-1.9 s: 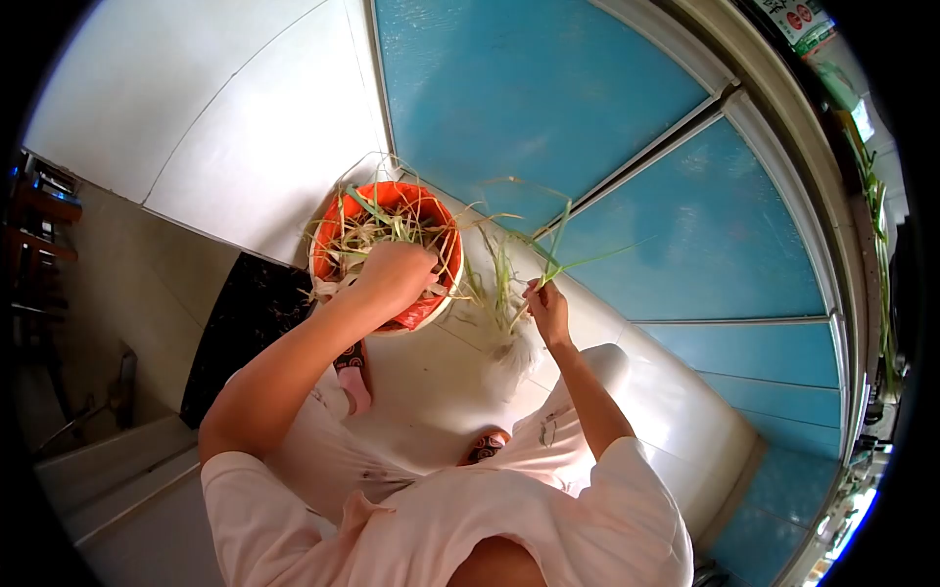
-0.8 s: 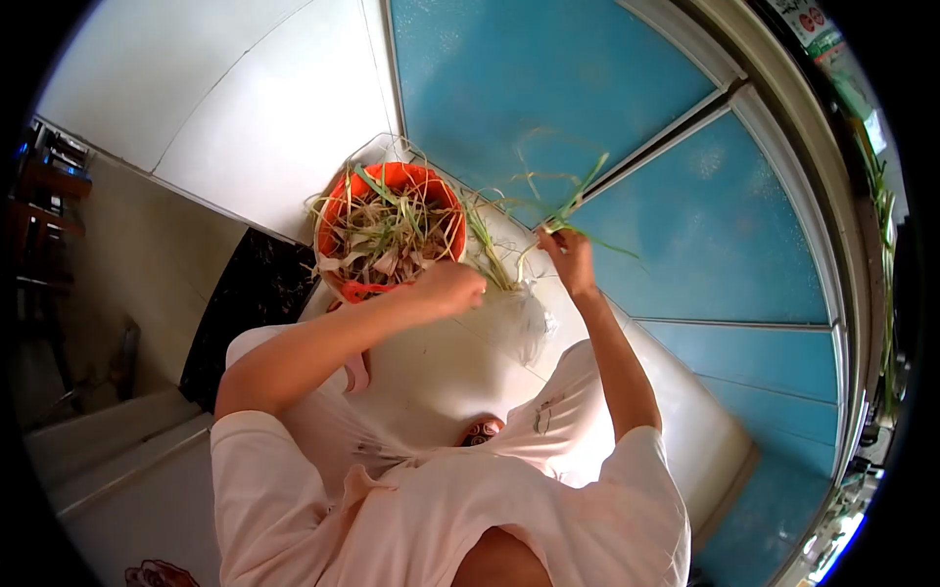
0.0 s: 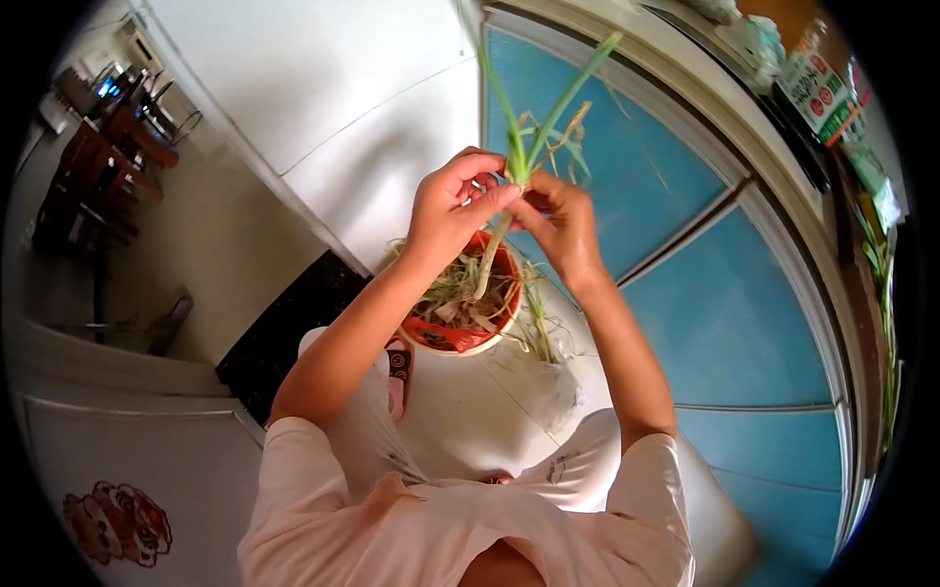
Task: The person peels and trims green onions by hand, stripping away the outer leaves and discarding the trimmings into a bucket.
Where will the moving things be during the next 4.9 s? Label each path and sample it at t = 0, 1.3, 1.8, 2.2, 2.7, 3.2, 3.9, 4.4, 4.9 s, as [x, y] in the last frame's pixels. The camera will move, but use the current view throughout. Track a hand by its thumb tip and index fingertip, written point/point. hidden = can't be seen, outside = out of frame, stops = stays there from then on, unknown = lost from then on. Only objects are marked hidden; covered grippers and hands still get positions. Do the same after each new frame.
green onion: [517, 179] [498, 183] [461, 202] [441, 185] [471, 200] [488, 195] [489, 197] [495, 199] [500, 206]
left hand: [510, 190]/[510, 169] [432, 282]/[425, 268] [476, 219]/[477, 213] [452, 191]/[454, 190] [470, 213]/[470, 217] [476, 210]/[482, 212] [483, 217]/[473, 212] [486, 205]/[486, 200] [466, 213]/[466, 217]
right hand: [505, 201]/[507, 192] [498, 175]/[504, 179] [503, 191]/[493, 199] [492, 258]/[491, 269] [481, 203]/[493, 206] [496, 187]/[487, 194] [497, 190]/[497, 189] [501, 196]/[497, 198] [519, 193]/[512, 194]

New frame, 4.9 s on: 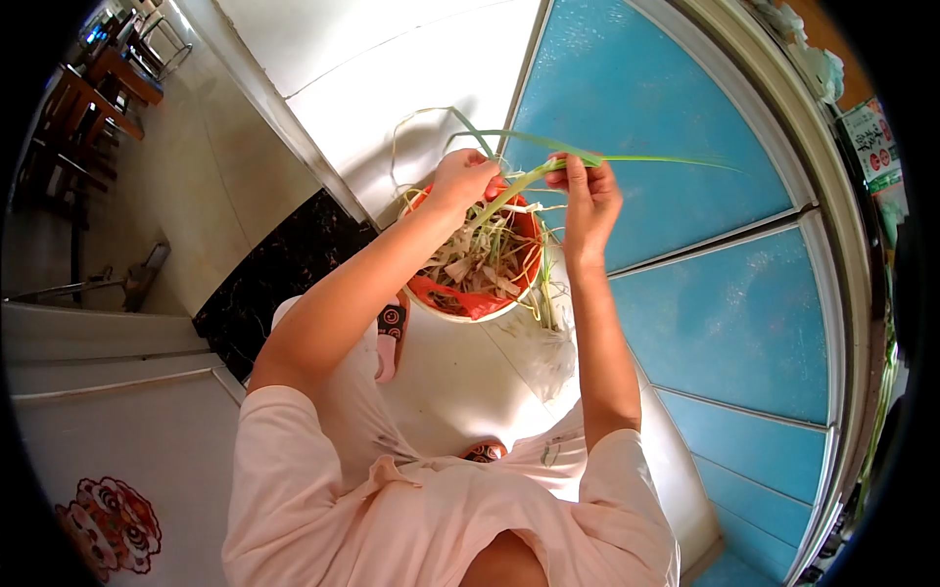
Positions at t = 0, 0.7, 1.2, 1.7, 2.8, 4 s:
green onion: [549, 167] [604, 145] [560, 150] [567, 146] [594, 187] [592, 279]
left hand: [499, 167]/[498, 172] [454, 241]/[454, 237] [536, 175]/[532, 161] [516, 181]/[510, 182] [551, 190]/[558, 206] [532, 254]/[532, 252]
right hand: [574, 156]/[564, 155] [631, 135]/[619, 133] [548, 151]/[548, 149] [595, 121]/[584, 126] [628, 179]/[609, 176] [663, 340]/[640, 319]

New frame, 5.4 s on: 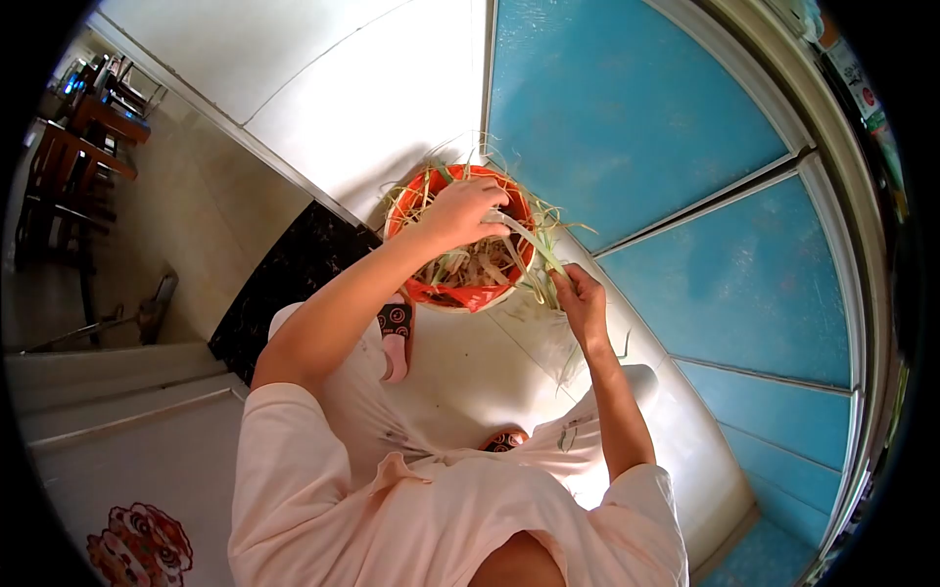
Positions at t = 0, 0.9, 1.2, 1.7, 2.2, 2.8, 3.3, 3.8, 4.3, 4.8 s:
green onion: [552, 261] [520, 262] [529, 264] [535, 266] [526, 272] [539, 262] [531, 262] [554, 250] [536, 239] [552, 203]
left hand: [506, 222]/[503, 203] [446, 197]/[438, 198] [459, 210]/[458, 201] [500, 232]/[502, 230] [464, 190]/[465, 196] [491, 219]/[484, 216] [471, 215]/[475, 208] [492, 225]/[489, 220] [496, 214]/[487, 211] [510, 193]/[505, 215]
right hand: [553, 278]/[554, 278] [520, 266]/[520, 272] [533, 271]/[538, 270] [534, 267]/[536, 263] [526, 278]/[532, 277] [541, 268]/[537, 273] [538, 270]/[533, 275] [565, 261]/[565, 260] [516, 231]/[524, 229] [539, 200]/[540, 214]

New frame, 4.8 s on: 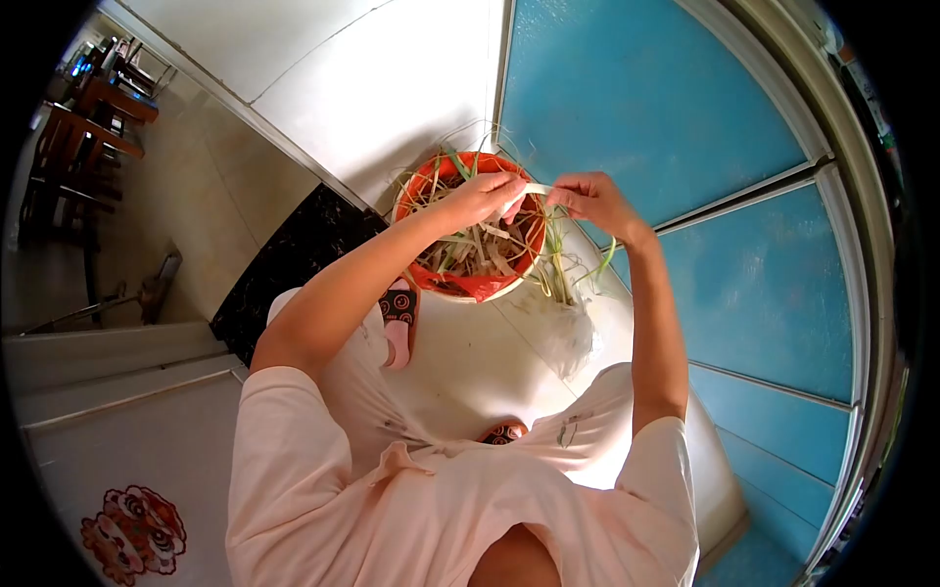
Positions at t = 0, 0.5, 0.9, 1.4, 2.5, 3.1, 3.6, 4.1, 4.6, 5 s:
green onion: [566, 195] [563, 200] [563, 207] [578, 230] [774, 256] [860, 382] hidden hidden hidden hidden
left hand: [523, 183]/[517, 205] [529, 182]/[520, 205] [525, 184]/[509, 195] [513, 189]/[505, 208] [639, 290]/[627, 317] [518, 117]/[518, 143] [510, 148]/[498, 161] [478, 189]/[481, 157] [469, 163]/[447, 128] [474, 168]/[480, 146]
right hand: [553, 191]/[553, 206] [548, 196]/[549, 209] [527, 193]/[534, 196] [522, 200]/[529, 204] [885, 220]/[852, 203] unknown

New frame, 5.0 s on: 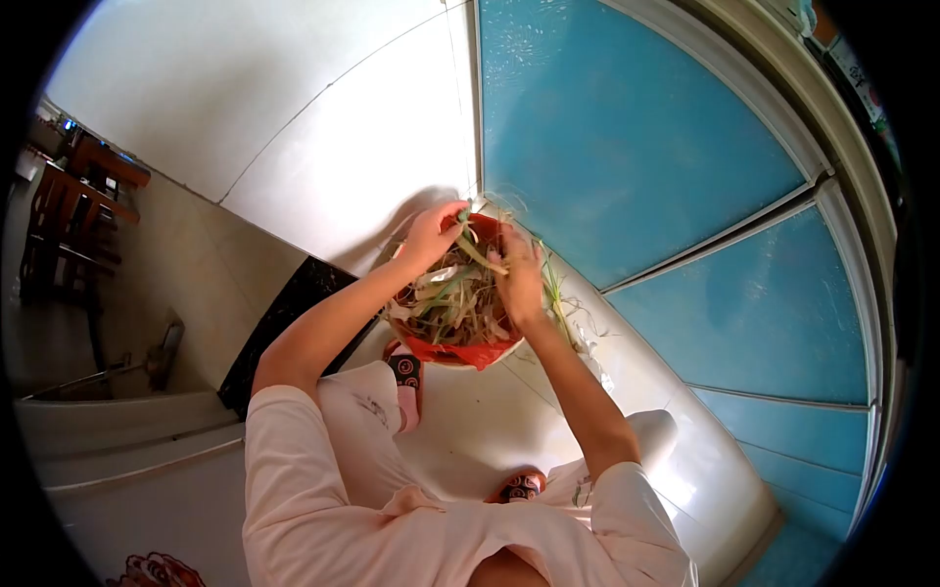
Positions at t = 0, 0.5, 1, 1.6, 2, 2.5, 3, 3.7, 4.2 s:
green onion: hidden hidden hidden hidden hidden [556, 328] [616, 338] [488, 219] [492, 207]
left hand: [462, 233]/[466, 209] [468, 284]/[474, 267] [472, 291]/[476, 272] [452, 287]/[472, 273] [475, 338]/[492, 309] [498, 345]/[504, 317] [509, 326]/[511, 300] [486, 209]/[483, 200] [476, 219]/[477, 225]
right hand: [489, 260]/[510, 226] [453, 322]/[449, 289] [501, 295]/[499, 264] [572, 320]/[574, 320] [574, 330]/[575, 328] [558, 334]/[562, 334] [607, 359]/[616, 356] [478, 253]/[484, 244] [494, 199]/[497, 206]

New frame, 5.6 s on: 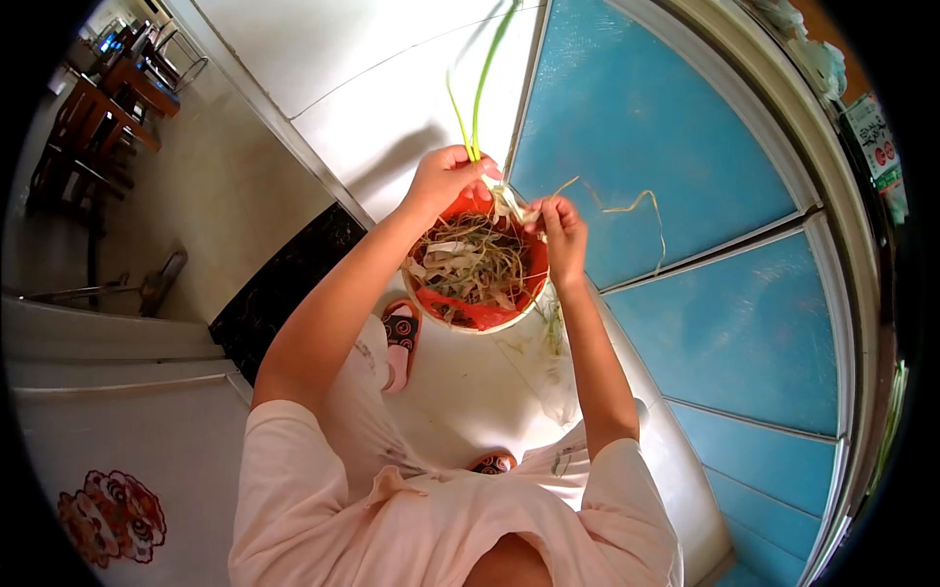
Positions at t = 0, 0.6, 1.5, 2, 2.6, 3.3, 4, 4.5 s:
green onion: [474, 158] [499, 178] [558, 169] [565, 213] [562, 231] [577, 264] [593, 262] [565, 294]
left hand: [488, 162]/[494, 169] [507, 183]/[503, 180] [495, 205]/[493, 205] [477, 256]/[476, 255] [519, 231]/[528, 215] [518, 243]/[528, 231] [524, 242]/[516, 237] [488, 201]/[479, 212]
right hand: [547, 201]/[535, 209] [513, 225]/[520, 218] [542, 175]/[544, 185] [559, 210]/[552, 215] [549, 231]/[540, 231] [564, 257]/[557, 249] [561, 250]/[566, 249] [512, 264]/[520, 268]

